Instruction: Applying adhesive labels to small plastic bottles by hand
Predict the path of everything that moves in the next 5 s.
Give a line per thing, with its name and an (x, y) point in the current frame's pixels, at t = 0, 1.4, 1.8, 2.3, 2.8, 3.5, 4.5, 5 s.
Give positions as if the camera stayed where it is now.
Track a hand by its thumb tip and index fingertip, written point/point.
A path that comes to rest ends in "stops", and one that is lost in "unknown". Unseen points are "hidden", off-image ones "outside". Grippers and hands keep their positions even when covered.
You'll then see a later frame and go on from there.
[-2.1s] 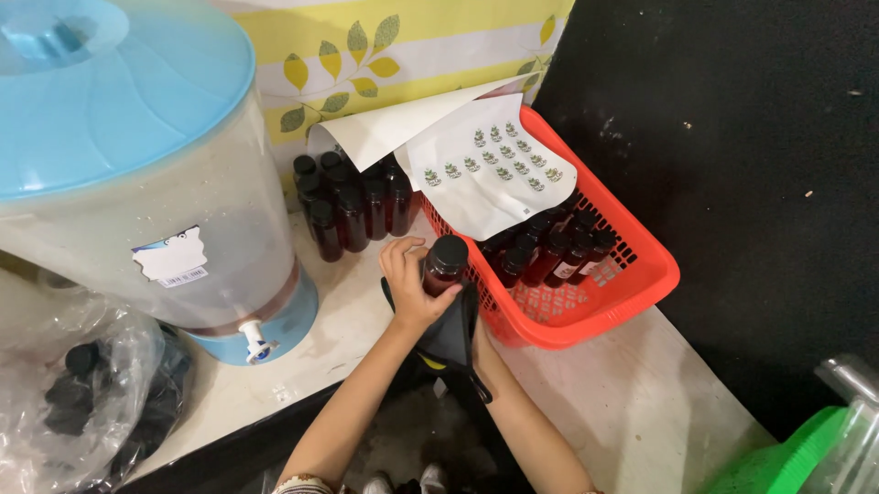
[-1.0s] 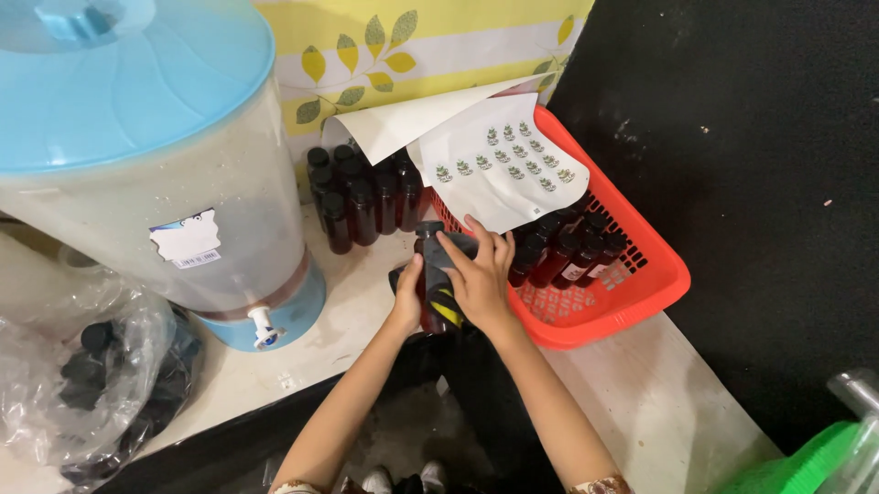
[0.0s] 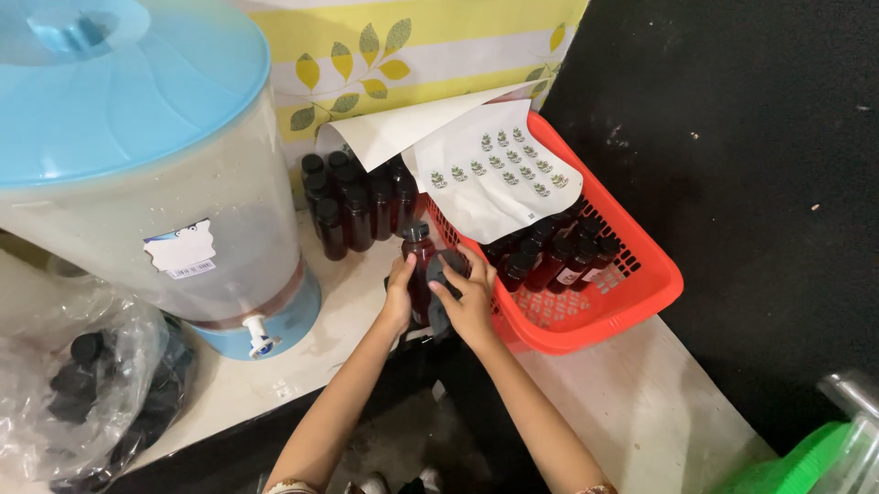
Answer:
labeled bottle of red drink with black cap: (420, 272) (433, 260) (436, 291) (430, 274) (428, 287) (444, 264) (422, 288) (419, 303)
dark grey and yellow cloth: (446, 285) (453, 281) (455, 284) (448, 303) (450, 313) (446, 342) (447, 304) (436, 300)
left hand: (416, 251)/(420, 248) (416, 243)/(433, 250) (447, 262)/(444, 250) (424, 236)/(434, 233) (416, 250)/(438, 254) (471, 296)/(441, 248) (438, 303)/(415, 273) (428, 314)/(419, 285)
right hand: (433, 284)/(440, 262) (424, 286)/(419, 274) (449, 271)/(451, 255) (427, 311)/(422, 298) (456, 273)/(453, 270) (444, 279)/(430, 285) (449, 296)/(459, 285) (425, 294)/(430, 279)

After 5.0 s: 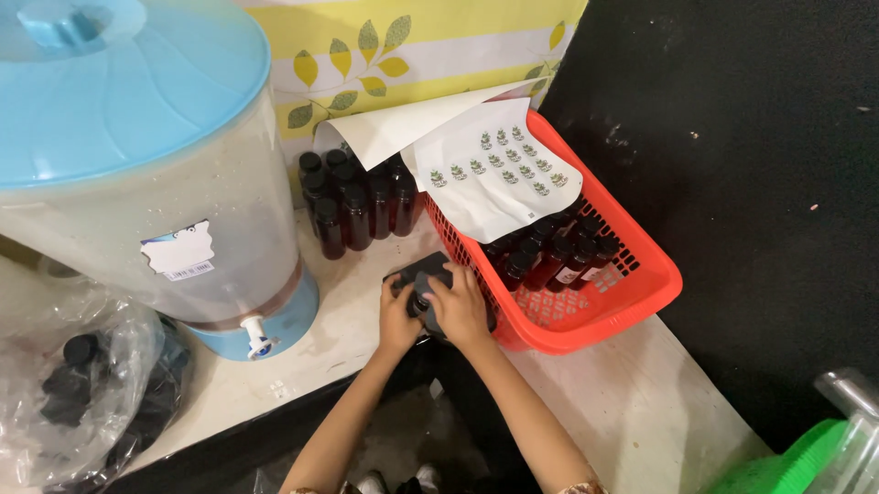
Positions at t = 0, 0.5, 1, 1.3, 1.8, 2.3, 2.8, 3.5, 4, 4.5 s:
labeled bottle of red drink with black cap: (418, 302) (418, 294) (422, 294) (420, 291) (405, 288) (423, 277) (432, 283) (410, 255) (419, 275) (424, 275)
dark grey and yellow cloth: (435, 299) (435, 298) (442, 292) (441, 303) (433, 312) (447, 281) (451, 264) (434, 300) (440, 284) (435, 315)
left hand: (427, 312)/(418, 283) (421, 307)/(419, 280) (423, 309)/(420, 279) (425, 303)/(408, 281) (417, 300)/(402, 284) (420, 250)/(432, 265) (431, 247)/(441, 267) (408, 242)/(425, 246) (421, 252)/(438, 239) (422, 262)/(430, 248)
right hand: (425, 293)/(430, 278) (422, 294)/(428, 279) (435, 279)/(444, 271) (437, 296)/(444, 287) (429, 308)/(435, 295) (437, 284)/(444, 266) (441, 257)/(444, 246) (418, 316)/(417, 301) (420, 277)/(430, 241) (421, 315)/(420, 296)

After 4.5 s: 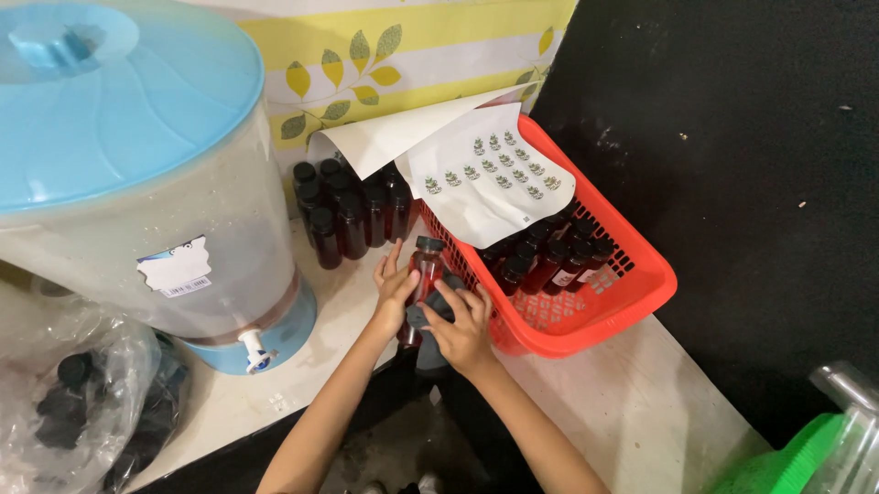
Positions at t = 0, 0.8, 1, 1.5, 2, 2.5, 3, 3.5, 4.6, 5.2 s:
labeled bottle of red drink with black cap: (422, 285) (436, 281) (443, 285) (440, 280) (430, 289) (444, 278) (450, 275) (451, 252) (435, 255) (437, 282)
dark grey and yellow cloth: (434, 325) (446, 328) (454, 309) (439, 332) (442, 340) (448, 330) (450, 342) (446, 322) (434, 345) (446, 341)
left hand: (419, 272)/(427, 257) (441, 282)/(434, 271) (447, 291)/(444, 284) (433, 279)/(434, 259) (447, 286)/(441, 273) (464, 293)/(437, 272) (466, 295)/(447, 266) (478, 271)/(449, 246) (448, 262)/(432, 220) (464, 303)/(441, 269)
right hand: (420, 325)/(418, 306) (446, 314)/(457, 306) (456, 289)/(469, 279) (438, 322)/(442, 308) (458, 307)/(453, 314) (461, 310)/(463, 301) (467, 291)/(463, 297) (465, 294)/(462, 285) (445, 293)/(439, 300) (457, 300)/(452, 299)

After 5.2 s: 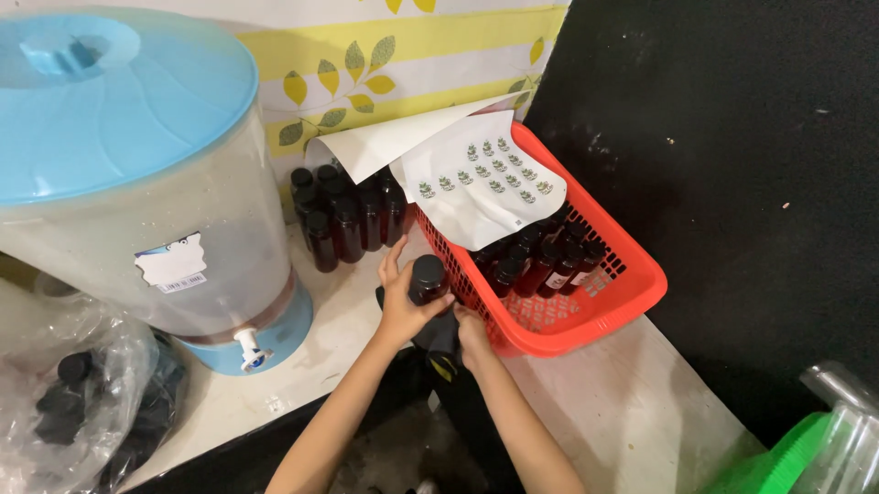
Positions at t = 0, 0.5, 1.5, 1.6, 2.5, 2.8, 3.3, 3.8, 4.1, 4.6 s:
labeled bottle of red drink with black cap: (427, 281) (429, 291) (416, 312) (416, 312) (416, 314) (416, 314) (415, 311) (413, 308) (413, 306) (414, 297)
dark grey and yellow cloth: (439, 342) (443, 335) (437, 308) (432, 312) (421, 331) (424, 327) (423, 328) (421, 313) (425, 323) (420, 321)
left hand: (454, 301)/(431, 268) (454, 304)/(432, 272) (435, 312)/(431, 293) (427, 294)/(409, 257) (428, 310)/(430, 294) (423, 314)/(426, 299) (425, 301)/(428, 290) (424, 308)/(418, 288) stops
right hand: (450, 302)/(446, 301) (464, 309)/(456, 308) (414, 328)/(416, 309) (409, 318)/(413, 300) (427, 293)/(436, 295) (412, 324)/(422, 311) (433, 288)/(442, 291) (408, 308)/(410, 297) (429, 296)/(438, 288) (405, 314)/(409, 300)

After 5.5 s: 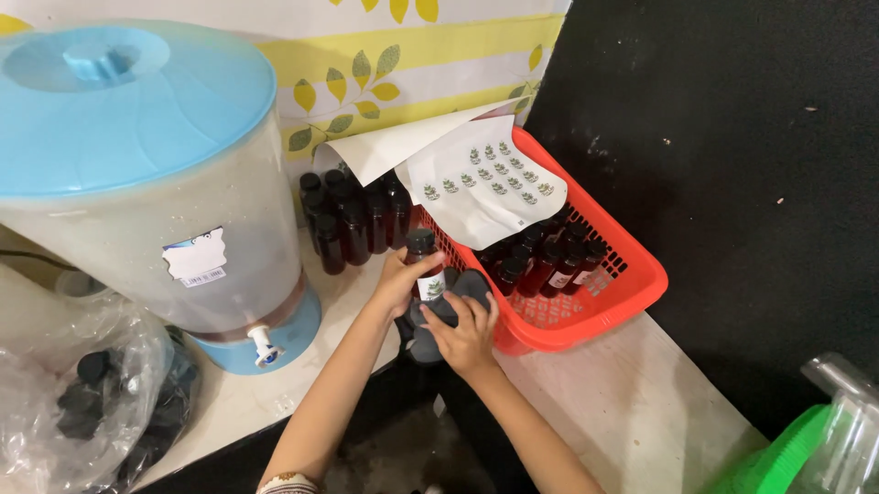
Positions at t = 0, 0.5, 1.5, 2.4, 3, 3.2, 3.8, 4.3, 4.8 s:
labeled bottle of red drink with black cap: (427, 269) (422, 286) (466, 266) (446, 269) (448, 278) (444, 283) (449, 287) (446, 287) (431, 287)
dark grey and yellow cloth: (442, 316) (439, 337) (440, 358) (445, 352) (450, 333) (462, 310) (438, 363) (441, 361) (446, 346)
left hand: (448, 253)/(436, 255) (437, 257)/(430, 262) (492, 289)/(465, 248) (470, 282)/(438, 263) (465, 294)/(441, 270) (460, 290)/(441, 269) (457, 293)/(450, 274) (473, 301)/(443, 274) (461, 294)/(419, 272)
right hand: (424, 322)/(421, 310) (452, 297)/(446, 293) (456, 293)/(446, 306) (459, 295)/(445, 300) (456, 317)/(463, 300) (461, 303)/(468, 290) (460, 308)/(459, 301) (455, 301)/(441, 299) (455, 290)/(450, 298)

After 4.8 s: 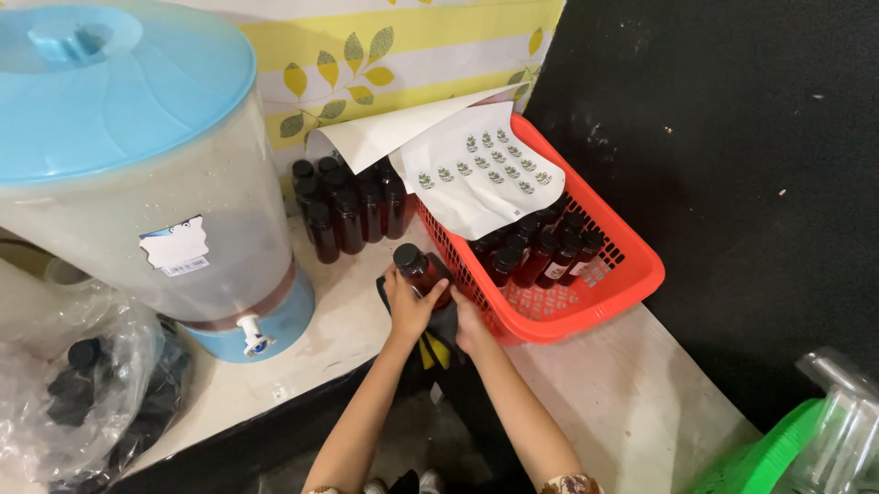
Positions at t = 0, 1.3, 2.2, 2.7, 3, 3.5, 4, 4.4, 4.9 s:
dark grey and yellow cloth: (437, 333) (426, 335) (441, 295) (444, 299) (440, 296) (435, 287) (432, 290) (434, 288) (438, 279)
left hand: (450, 282)/(409, 259) (449, 278)/(424, 248) (431, 273)/(424, 259) (432, 274)/(427, 249) (429, 269)/(426, 254) (416, 261)/(411, 260) (419, 263)/(413, 262) (419, 257)/(415, 258) (417, 261)/(425, 248)
right hand: (447, 277)/(442, 286) (440, 282)/(458, 287) (435, 285)/(443, 271) (446, 276)/(448, 266) (442, 275)/(451, 263) (430, 320)/(430, 313) (439, 278)/(443, 267) (430, 272)/(437, 265) (432, 256)/(441, 249)

